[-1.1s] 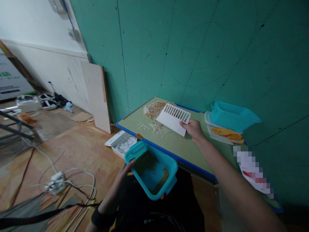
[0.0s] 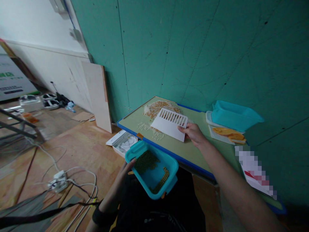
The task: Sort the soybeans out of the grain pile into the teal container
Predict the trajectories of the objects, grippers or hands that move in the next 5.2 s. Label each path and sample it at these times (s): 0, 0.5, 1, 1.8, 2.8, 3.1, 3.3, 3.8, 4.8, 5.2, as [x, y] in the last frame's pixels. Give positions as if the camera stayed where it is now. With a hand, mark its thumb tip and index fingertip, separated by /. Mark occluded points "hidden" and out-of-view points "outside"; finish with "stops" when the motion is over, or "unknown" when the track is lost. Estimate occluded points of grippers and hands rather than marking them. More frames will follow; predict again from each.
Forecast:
teal container with beans: [152, 168] [152, 168] [152, 168] [150, 166] [147, 165] stops
white slotted plastic divider: [169, 124] [170, 124] [167, 123] [166, 123] [162, 127] [162, 127] [161, 128] [160, 128] [160, 129] [168, 136]
left hand: [136, 158]/[137, 155] [135, 158]/[137, 155] [136, 157]/[137, 155] [134, 156]/[134, 154] [131, 155]/[131, 154] [129, 155]/[131, 155] [129, 155]/[130, 155] [129, 155]/[129, 154] [130, 156]/[132, 153] [131, 156]/[133, 153]
right hand: [174, 128]/[178, 128] [175, 128]/[178, 128] [172, 128]/[176, 128] [171, 128]/[175, 128] [169, 131]/[170, 131] [169, 131]/[171, 131] [168, 132]/[169, 131] [167, 132]/[168, 133] [168, 132]/[169, 132] [175, 142]/[175, 144]

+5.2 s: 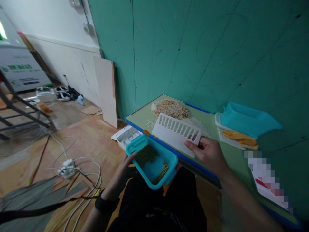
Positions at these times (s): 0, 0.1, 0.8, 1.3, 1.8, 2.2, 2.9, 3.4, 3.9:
teal container with beans: [152, 161] [152, 161] [153, 161] [153, 161] [152, 161] [151, 160] [148, 158] [151, 161] [160, 168]
white slotted plastic divider: [176, 135] [175, 136] [179, 138] [183, 140] [181, 140] [178, 135] [171, 135] [184, 119] [178, 124]
left hand: [137, 151]/[138, 149] [137, 151]/[139, 149] [137, 151]/[139, 148] [137, 151]/[139, 149] [136, 152]/[139, 150] [135, 151]/[137, 149] [132, 149]/[134, 148] [136, 151]/[138, 150] [145, 159]/[147, 151]
right hand: [183, 142]/[183, 143] [184, 144]/[182, 146] [188, 148]/[185, 150] [192, 149]/[190, 152] [190, 150]/[188, 153] [187, 143]/[185, 146] [179, 143]/[176, 146] [189, 124]/[191, 125] [183, 128]/[186, 128]

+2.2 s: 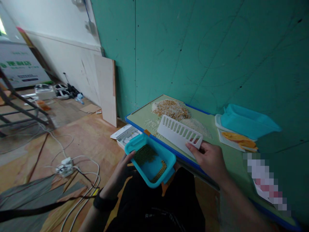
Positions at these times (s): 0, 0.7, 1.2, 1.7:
teal container with beans: [151, 160] [148, 158] [151, 161] [160, 168]
white slotted plastic divider: [179, 135] [172, 135] [185, 120] [179, 124]
left hand: [135, 150]/[137, 149] [132, 149]/[134, 148] [137, 150]/[138, 149] [146, 159]/[147, 151]
right hand: [187, 144]/[186, 147] [180, 143]/[177, 146] [190, 125]/[192, 126] [184, 128]/[186, 129]

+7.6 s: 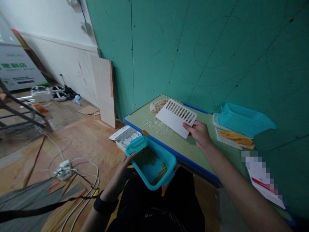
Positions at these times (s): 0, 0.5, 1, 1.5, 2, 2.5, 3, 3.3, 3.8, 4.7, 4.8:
teal container with beans: [151, 162] [139, 156] [137, 155] [137, 153] [137, 153] [137, 153] [137, 153] [137, 153] [137, 153] stops
white slotted plastic divider: [176, 118] [167, 116] [163, 117] [160, 119] [158, 120] [156, 120] [156, 121] [157, 121] [155, 123] [144, 120] [140, 117]
left hand: [136, 152]/[137, 150] [125, 149]/[128, 148] [123, 148]/[126, 147] [122, 148]/[125, 146] [122, 148]/[125, 146] [122, 148]/[125, 146] [122, 148]/[125, 147] [122, 147]/[125, 146] [122, 148]/[124, 145] [124, 150]/[126, 148] [125, 150]/[127, 150]
right hand: [179, 124]/[182, 124] [170, 118]/[173, 119] [166, 120]/[170, 120] [164, 123]/[168, 123] [162, 124]/[166, 124] [160, 125]/[165, 125] [160, 126]/[165, 125] [160, 126]/[165, 126] [160, 128]/[163, 127] [152, 129]/[152, 130] [150, 130]/[149, 130]

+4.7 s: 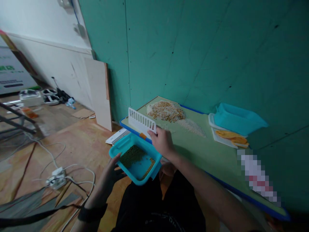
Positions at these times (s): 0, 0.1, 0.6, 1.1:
teal container with beans: [136, 159] [135, 159] [137, 162] [144, 163]
white slotted plastic divider: [142, 123] [137, 120] [142, 127] [168, 132]
left hand: [121, 154]/[124, 152] [123, 154]/[125, 153] [129, 155]/[129, 156] [132, 157]/[132, 156]
right hand: [150, 131]/[150, 133] [148, 132]/[147, 133] [149, 137]/[148, 135] [184, 146]/[177, 143]

